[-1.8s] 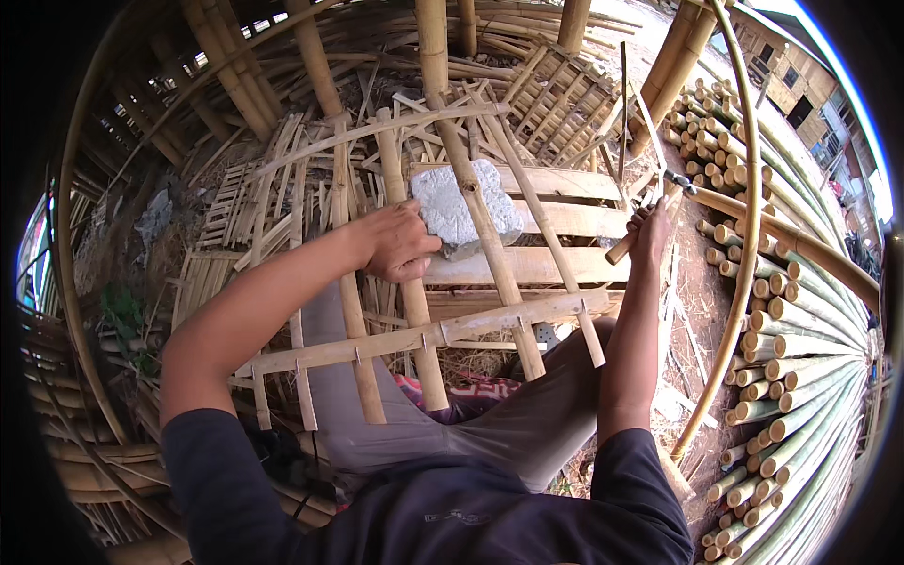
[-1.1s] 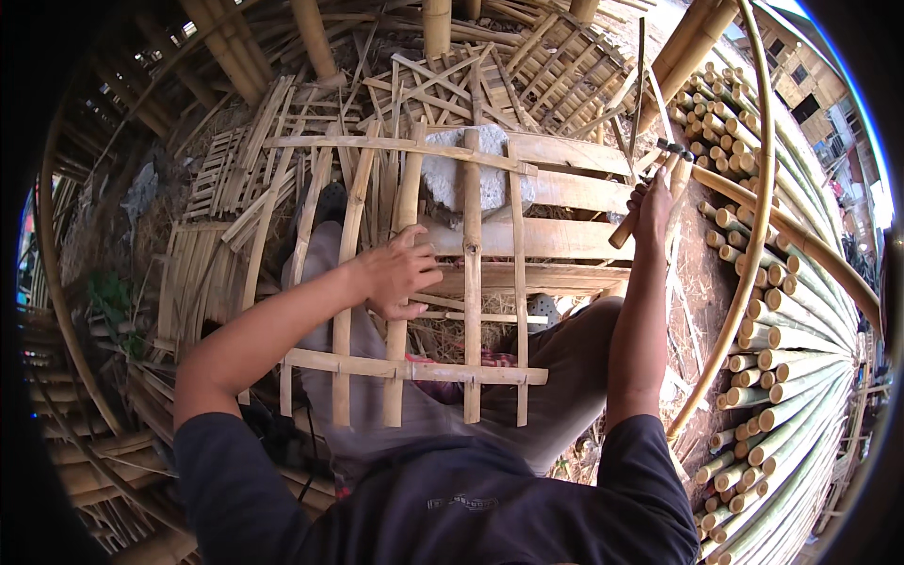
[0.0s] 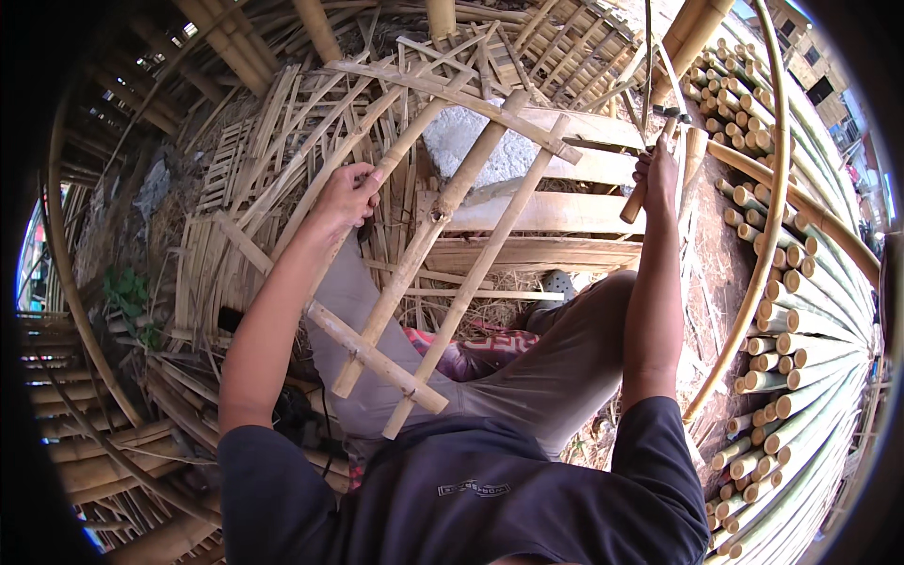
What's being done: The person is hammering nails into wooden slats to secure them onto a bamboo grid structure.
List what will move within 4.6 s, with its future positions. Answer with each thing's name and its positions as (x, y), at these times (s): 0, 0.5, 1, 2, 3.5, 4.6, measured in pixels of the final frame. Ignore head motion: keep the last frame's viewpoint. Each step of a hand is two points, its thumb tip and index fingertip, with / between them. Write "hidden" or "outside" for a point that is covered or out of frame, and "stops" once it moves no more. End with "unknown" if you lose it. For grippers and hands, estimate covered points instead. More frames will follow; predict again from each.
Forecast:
bamboo slat grid: (370, 198) (347, 173) (344, 160) (360, 142) (360, 150) (361, 150)
wooden-handled hammer: (653, 161) (645, 163) (640, 161) (625, 151) (522, 218) (536, 207)
left hand: (384, 174)/(382, 182) (358, 162)/(358, 167) (359, 150)/(357, 154) (377, 116)/(361, 131) (373, 124)/(365, 139) (373, 124)/(361, 139)
right hand: (663, 135)/(645, 150) (655, 133)/(641, 152) (646, 131)/(636, 154) (627, 133)/(619, 150) (546, 226)/(543, 213) (554, 219)/(556, 214)

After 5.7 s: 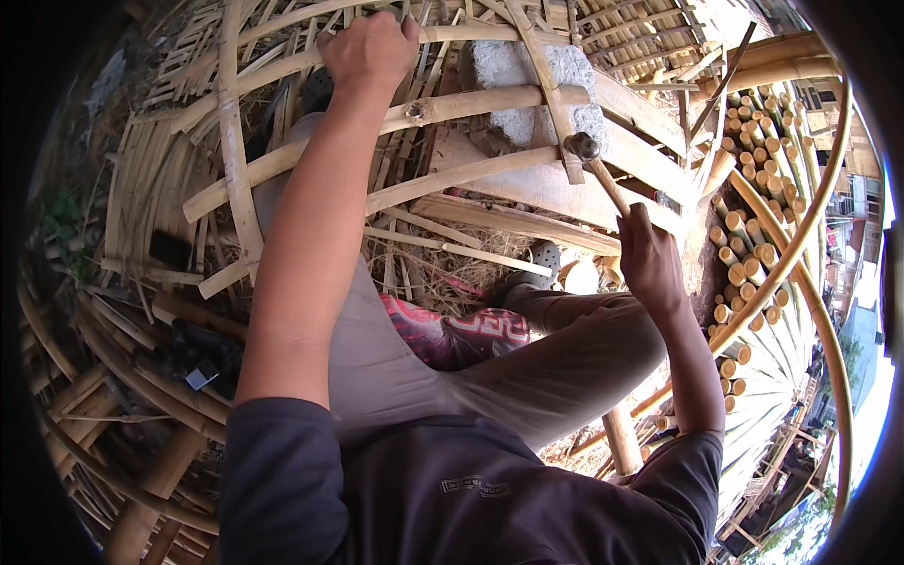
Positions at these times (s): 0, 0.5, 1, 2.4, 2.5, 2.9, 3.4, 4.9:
bamboo slat grid: (379, 54) (378, 57) (379, 56) (345, 44) (344, 48) (346, 51) (349, 56) (366, 64)
wooden-handled hammer: (617, 201) (673, 194) (687, 198) (611, 146) (630, 134) (667, 133) (619, 158) (671, 181)
left hand: (412, 20)/(382, 38) (410, 21)/(380, 36) (406, 21)/(379, 36) (365, 10)/(343, 28) (363, 11)/(342, 29) (364, 14)/(349, 32) (364, 17)/(351, 34) (400, 39)/(372, 57)
right hand: (627, 226)/(633, 227) (656, 217)/(657, 220) (661, 225)/(664, 229) (617, 171)/(626, 177) (629, 166)/(637, 175) (643, 160)/(647, 174) (623, 177)/(631, 191) (671, 173)/(654, 193)

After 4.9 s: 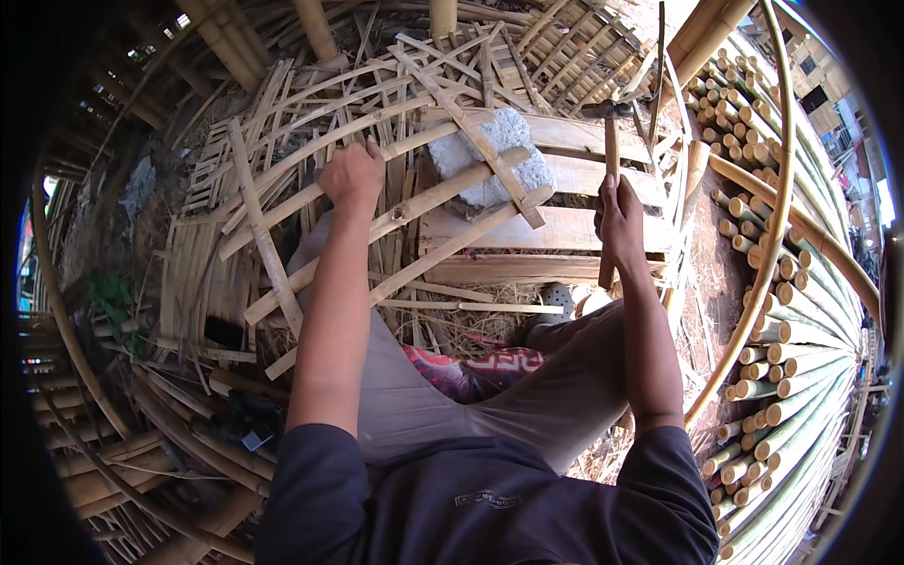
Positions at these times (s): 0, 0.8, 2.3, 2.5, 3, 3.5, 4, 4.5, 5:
bamboo slat grid: (356, 167) (357, 182) (362, 178) (365, 177) stops
wooden-handled hammer: (612, 184) (530, 204) (558, 190) (597, 163) (568, 189) (589, 188) (577, 201) (587, 193) (570, 198)
left hand: (374, 143)/(360, 161) (388, 143)/(375, 163) (388, 142)/(376, 166) (390, 143)/(378, 166) stops
right hand: (608, 177)/(602, 200) (543, 214)/(551, 201) (567, 198)/(578, 202) (586, 185)/(595, 195) (570, 194)/(580, 204) (585, 193)/(590, 211) (580, 197)/(584, 214) (580, 198)/(587, 211) (570, 203)/(578, 212)

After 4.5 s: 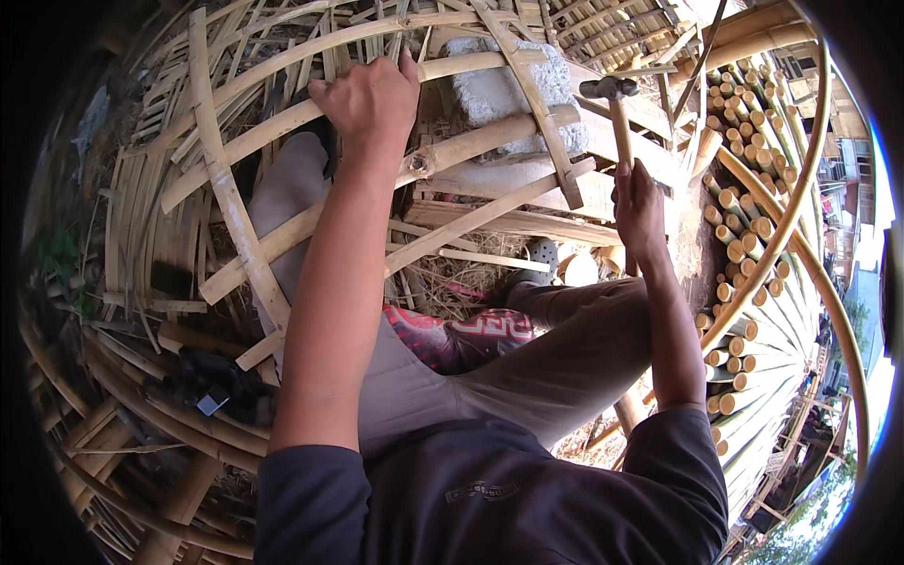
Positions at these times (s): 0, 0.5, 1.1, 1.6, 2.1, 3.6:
bamboo slat grid: (363, 96) (364, 94) (373, 83) (372, 99) (386, 108) (371, 129)
wooden-handled hammer: (626, 162) (607, 162) (609, 169) (651, 161) (644, 163) (598, 137)
left hand: (406, 55)/(382, 85) (407, 57)/(384, 83) (406, 56)/(383, 83) (406, 75)/(371, 96) (436, 81)/(389, 102) (454, 96)/(415, 117)
right hand: (618, 166)/(620, 180) (607, 169)/(612, 180) (605, 171)/(610, 184) (652, 150)/(642, 170) (645, 150)/(638, 169) (601, 150)/(611, 147)

